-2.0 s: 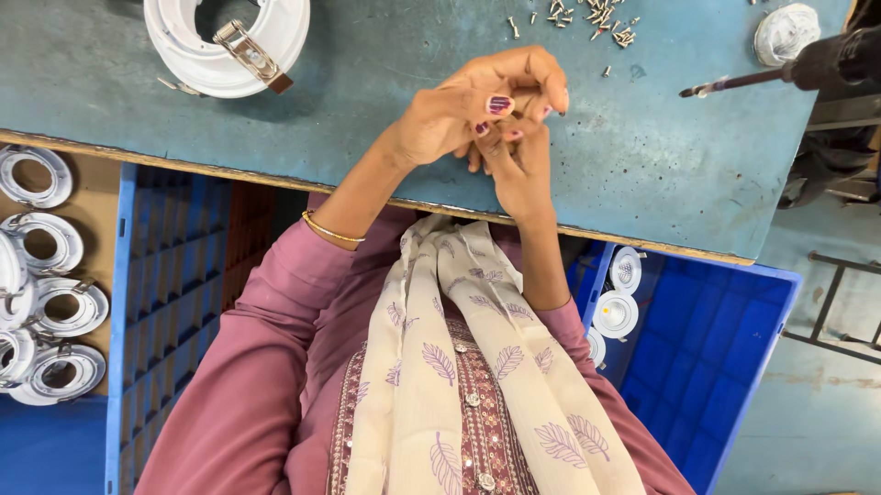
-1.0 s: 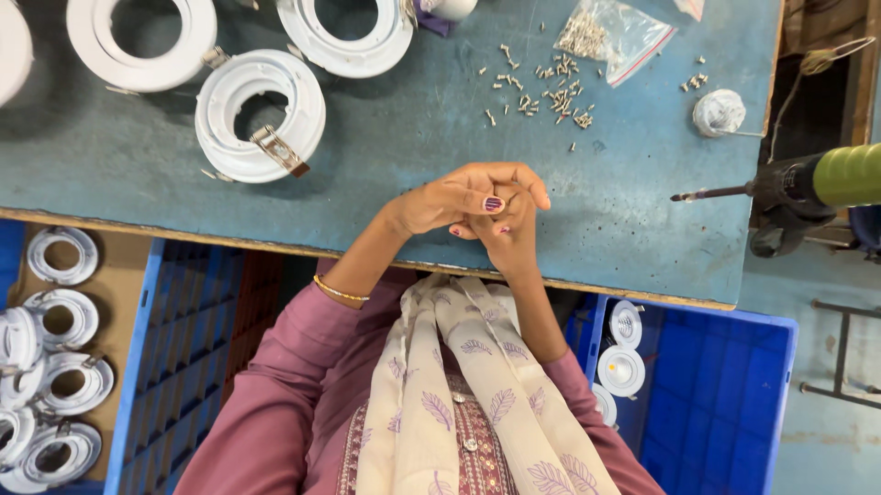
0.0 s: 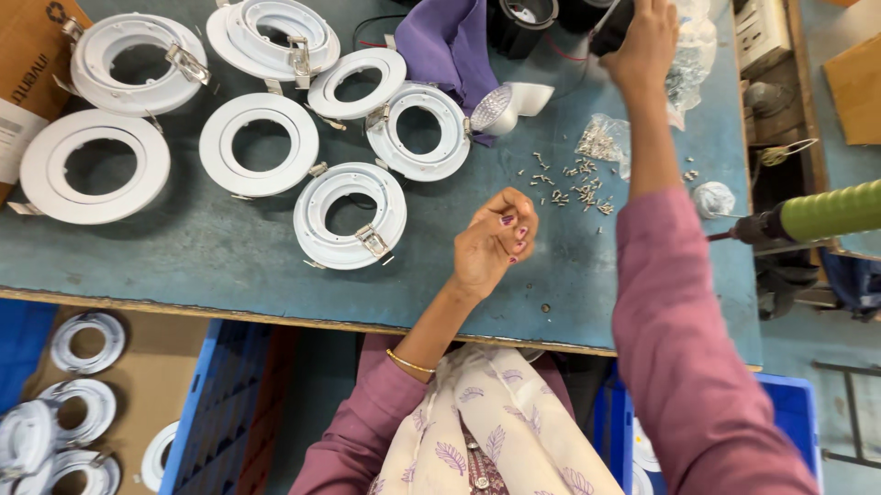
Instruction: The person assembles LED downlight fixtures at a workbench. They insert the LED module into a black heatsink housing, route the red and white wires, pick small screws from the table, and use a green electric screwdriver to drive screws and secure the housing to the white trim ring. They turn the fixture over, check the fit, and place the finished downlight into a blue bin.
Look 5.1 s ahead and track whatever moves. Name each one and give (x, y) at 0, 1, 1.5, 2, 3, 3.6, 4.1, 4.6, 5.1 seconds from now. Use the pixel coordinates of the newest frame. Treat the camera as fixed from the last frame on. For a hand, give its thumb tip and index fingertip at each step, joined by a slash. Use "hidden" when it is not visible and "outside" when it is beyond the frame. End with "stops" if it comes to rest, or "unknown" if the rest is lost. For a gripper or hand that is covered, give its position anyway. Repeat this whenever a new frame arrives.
black finned LED heatsink housing with wire: hidden (541, 273) (537, 312) (527, 303) (481, 313) (484, 277) (498, 270) (489, 286) (490, 301)
purple cloth: (447, 48) (447, 48) (447, 48) (447, 48) (447, 48) (442, 33) (488, 5) (532, 150) (600, 377)
left hand: (507, 221)/(521, 215) (485, 281)/(498, 249) (511, 310)/(510, 256) (471, 289)/(496, 284) (494, 336)/(455, 280) (469, 313)/(480, 238) (482, 303)/(496, 233) (477, 320)/(488, 248) (477, 347)/(450, 246)

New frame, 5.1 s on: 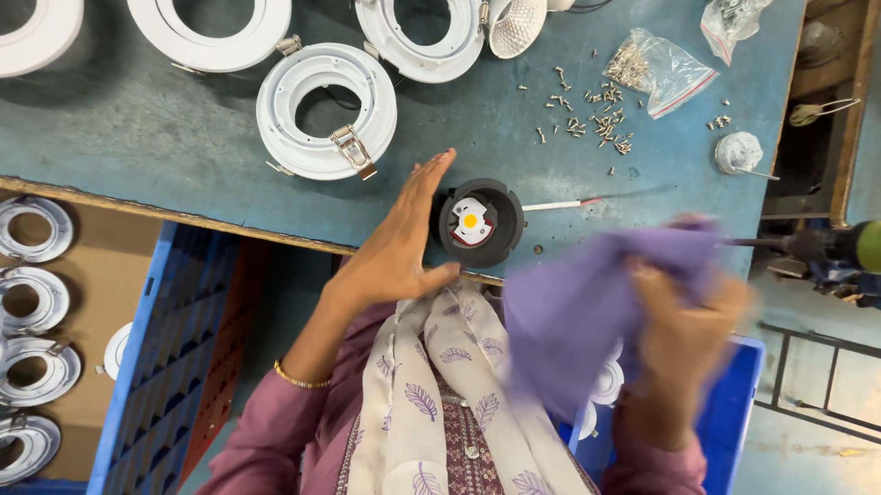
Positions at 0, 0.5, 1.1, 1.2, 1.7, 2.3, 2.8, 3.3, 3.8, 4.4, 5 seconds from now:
black finned LED heatsink housing with wire: (480, 223) (474, 223) (480, 239) (480, 240) (480, 241) (478, 239) (470, 236) (456, 230) stops
purple cloth: (585, 309) (556, 282) (527, 322) (525, 323) (513, 297) (509, 251) (531, 256) (555, 268) (492, 248) (507, 230) (487, 239)
left hand: (460, 270)/(446, 157) (484, 260)/(462, 178) (461, 271)/(491, 198) (463, 269)/(491, 200) (462, 268)/(499, 206) (449, 269)/(501, 205) (447, 270)/(496, 201) (442, 273)/(478, 189) (438, 269)/(476, 194) (438, 271)/(466, 186) (439, 269)/(465, 189)
right hand: (645, 266)/(671, 234) (551, 263)/(545, 251) (487, 275)/(484, 259) (484, 276)/(480, 257) (482, 279)/(481, 256) (498, 271)/(480, 237) (516, 270)/(486, 238) (497, 246)/(510, 236) (466, 266)/(445, 234) (485, 257)/(468, 218) (464, 268)/(452, 228)

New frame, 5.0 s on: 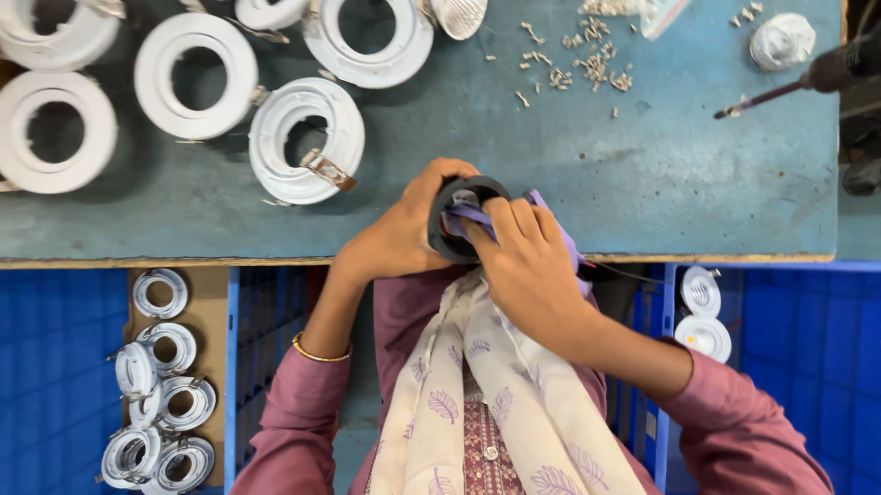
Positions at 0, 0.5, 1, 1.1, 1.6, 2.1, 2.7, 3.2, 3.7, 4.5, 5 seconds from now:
black finned LED heatsink housing with wire: (468, 219) (461, 194) (467, 184) (465, 184) (471, 181) (466, 192) (467, 201) (467, 196) (465, 201) (468, 213) (467, 209)
purple cloth: (482, 217) (510, 222) outside outside stops
faceted silver reflector cup: (460, 14) (460, 14) (460, 14) (460, 14) outside (435, 208) (444, 206) (437, 201) (436, 198) (442, 202) (445, 202)
left hand: (467, 258)/(470, 173) (468, 246)/(457, 152) (468, 227)/(454, 144) (467, 227)/(455, 144) (472, 224)/(457, 140) (473, 234)/(458, 144) (477, 241)/(459, 147) (477, 239)/(458, 147) (473, 245)/(454, 151) stops
right hand: (488, 252)/(466, 215) (557, 154)/(512, 144) outside outside (479, 24)/outside (478, 242)/(450, 162) (486, 231)/(441, 177) (466, 237)/(453, 147) (471, 241)/(445, 162) (505, 227)/(431, 201) (481, 243)/(439, 198)

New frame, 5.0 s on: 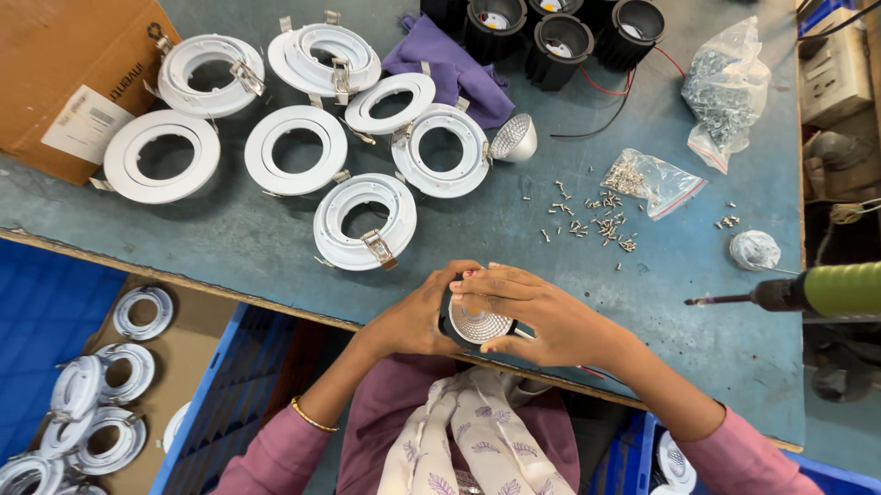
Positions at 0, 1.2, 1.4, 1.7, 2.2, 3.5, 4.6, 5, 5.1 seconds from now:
black finned LED heatsink housing with wire: (475, 318) (468, 299) (472, 294) (507, 305) (621, 322) (611, 348) (550, 333) stops
faceted silver reflector cup: (480, 315) (473, 296) (479, 289) (506, 292) (649, 301) (581, 323) hidden hidden hidden
white trim ring with spring clips: (365, 221) (365, 221) (365, 221) (365, 221) (365, 221) (544, 330) (548, 336) stops
left hand: (468, 354)/(479, 268) (468, 340)/(469, 262) (478, 335)/(471, 256) (525, 346)/(502, 266) (425, 235)/(356, 181) (530, 393)/(531, 306) (531, 379)/(540, 293) stops
right hand: (485, 354)/(458, 303) (453, 307)/(464, 266) (466, 299)/(480, 260) (531, 348)/(551, 286) (622, 376)/(607, 295) (604, 391)/(640, 325) (489, 419)/(482, 400) (462, 387)/(461, 372) (464, 386)/(458, 363)

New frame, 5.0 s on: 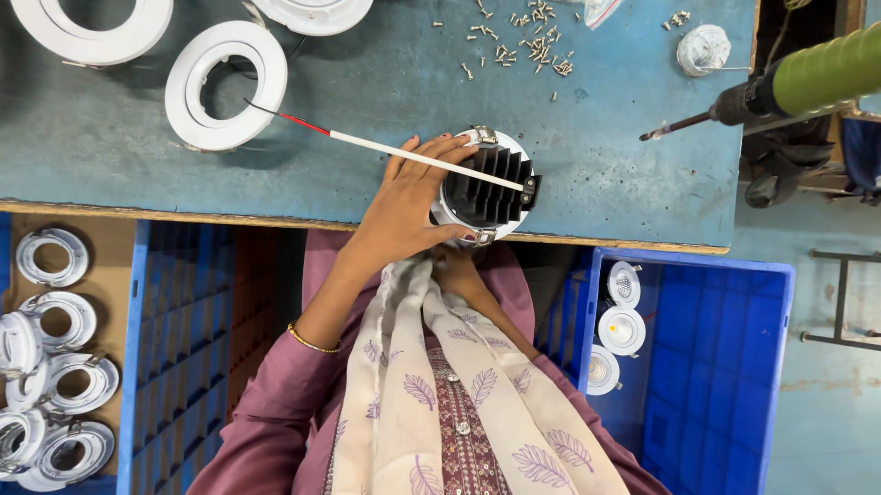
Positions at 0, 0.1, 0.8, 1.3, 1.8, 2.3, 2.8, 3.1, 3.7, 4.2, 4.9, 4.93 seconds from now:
left hand: (476, 237)/(472, 142) (475, 238)/(471, 143) (472, 244)/(467, 148) (471, 242)/(466, 151) (475, 249)/(466, 145) (475, 249)/(471, 146) (477, 250)/(471, 146) (478, 250)/(470, 145) (480, 251)/(473, 146) (485, 253)/(472, 144) (484, 245)/(471, 137) (484, 245)/(471, 137)
right hand: (423, 263)/(420, 250) (423, 262)/(414, 241) (448, 227)/(457, 204) (455, 221)/(465, 202) (524, 281)/(538, 221) (482, 244)/(508, 154) (491, 248)/(523, 149) (493, 252)/(532, 153) (501, 242)/(520, 153) (492, 243)/(528, 143) (528, 229)/(540, 142) (536, 226)/(541, 144)

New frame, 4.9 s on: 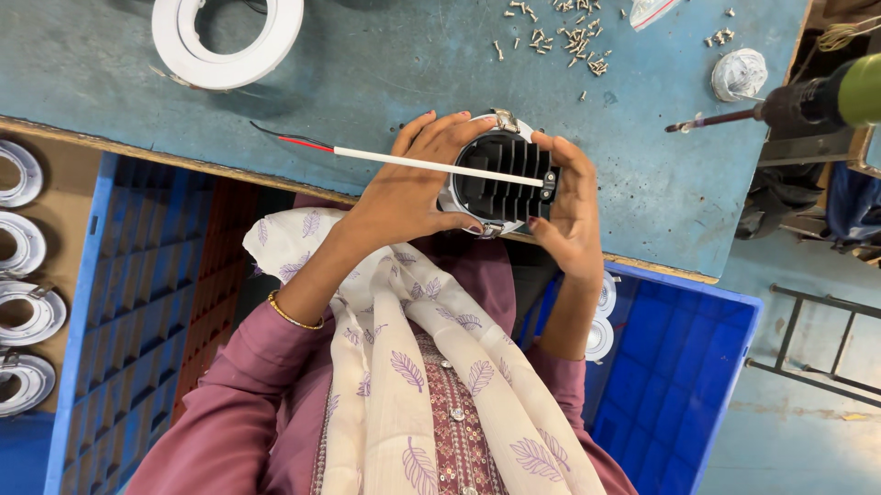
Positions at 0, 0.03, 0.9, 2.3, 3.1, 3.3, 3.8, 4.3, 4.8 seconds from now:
black finned LED heatsink housing with wire: (501, 176) (502, 177) (502, 173) (508, 171) (506, 172) (505, 172) (500, 173) (495, 195) (497, 226)
white trim ring with spring clips: (493, 173) (493, 174) (493, 171) (494, 169) (493, 170) (492, 169) (490, 170) (489, 184) (487, 201)
left hand: (480, 233)/(487, 120) (481, 233)/(487, 119) (482, 232)/(488, 117) (487, 232)/(493, 116) (481, 230)/(493, 116) (475, 229)/(493, 115) (476, 227)/(485, 112) (473, 240)/(472, 138) (461, 269)/(462, 185)
right hand: (528, 224)/(557, 137) (536, 222)/(557, 139) (549, 205)/(552, 151) (495, 219)/(545, 136) (490, 218)/(542, 136) (490, 219)/(542, 135) (538, 214)/(574, 129) (586, 199)/(585, 186) (576, 233)/(566, 228)

